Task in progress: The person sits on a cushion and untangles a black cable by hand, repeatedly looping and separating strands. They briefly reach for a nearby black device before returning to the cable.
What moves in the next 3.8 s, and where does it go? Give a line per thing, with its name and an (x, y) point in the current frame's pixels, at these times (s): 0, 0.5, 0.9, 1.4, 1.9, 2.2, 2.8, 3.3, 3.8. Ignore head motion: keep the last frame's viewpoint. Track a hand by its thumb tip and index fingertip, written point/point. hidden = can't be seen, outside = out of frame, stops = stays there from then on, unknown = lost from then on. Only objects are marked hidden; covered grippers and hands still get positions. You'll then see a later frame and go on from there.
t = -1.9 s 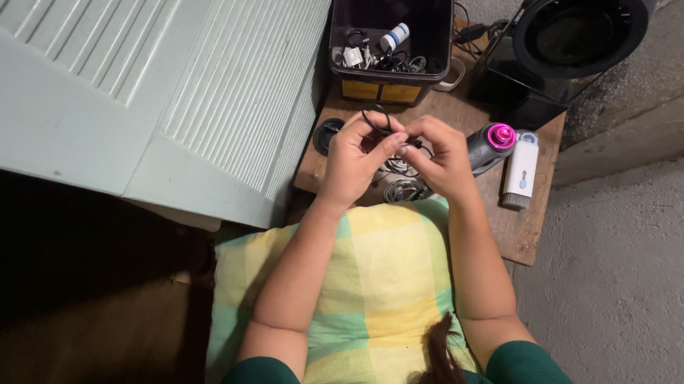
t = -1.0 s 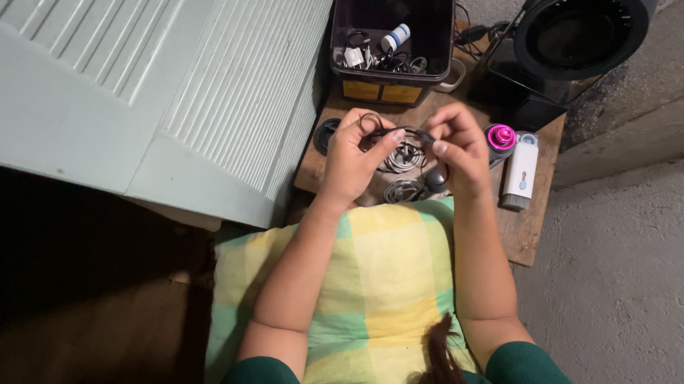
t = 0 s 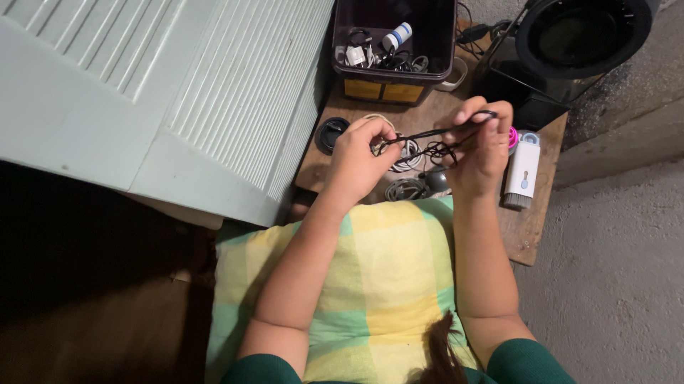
tangled black cable: (430, 144) (401, 162) (402, 160) (411, 156) (405, 141) (404, 136) (390, 137) (409, 144) (401, 140)
left hand: (401, 145)/(391, 139) (372, 111)/(389, 126) (387, 121)/(404, 132) (395, 130)/(399, 152) (401, 135)/(402, 133) (403, 136)/(402, 126) (401, 136)/(400, 125) (406, 141)/(405, 136) (409, 142)/(404, 134)
right hand: (491, 121)/(479, 121) (496, 137)/(457, 147) (473, 134)/(480, 96) (513, 122)/(559, 90) (487, 122)/(483, 132) (442, 132)/(463, 112) (408, 138)/(412, 127) (441, 115)/(440, 102) (423, 115)/(416, 104)

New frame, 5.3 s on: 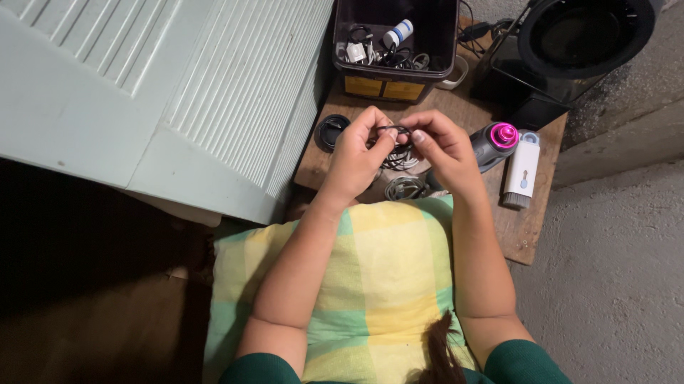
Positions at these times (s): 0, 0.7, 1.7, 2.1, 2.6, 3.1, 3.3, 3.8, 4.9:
tangled black cable: (392, 141) (394, 130) (396, 138) (404, 128) (394, 121) (386, 132) (396, 132) (401, 132) (400, 128)
left hand: (396, 133)/(389, 136) (392, 123)/(399, 135) (407, 139)/(399, 142) (401, 133)/(391, 135) (379, 112)/(382, 110) (395, 131)/(400, 114) (399, 140)/(407, 116) (401, 155)/(413, 99) (382, 125)/(390, 108)
right hand: (414, 135)/(406, 125) (414, 130)/(411, 118) (419, 134)/(417, 131) (521, 105)/(509, 103) (508, 99)/(502, 97) (422, 132)/(432, 101) (405, 139)/(411, 108) (396, 147)/(421, 88) (441, 107)/(457, 87)

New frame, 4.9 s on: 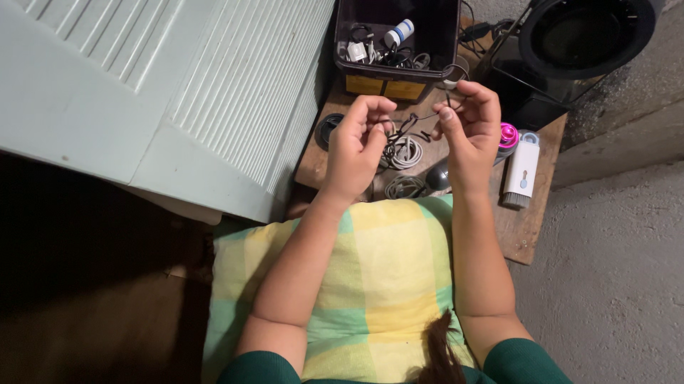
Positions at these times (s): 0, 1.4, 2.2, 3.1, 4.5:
tangled black cable: (404, 128) (392, 142) (391, 150) (411, 139) (394, 140)
left hand: (386, 126)/(393, 108) (406, 150)/(391, 104) (405, 135)/(391, 131) (404, 136)/(404, 123) (382, 114)/(392, 120)
right hand: (445, 108)/(461, 88) (398, 151)/(402, 134) (392, 179)/(389, 157) (419, 137)/(438, 105) (420, 136)/(422, 128)

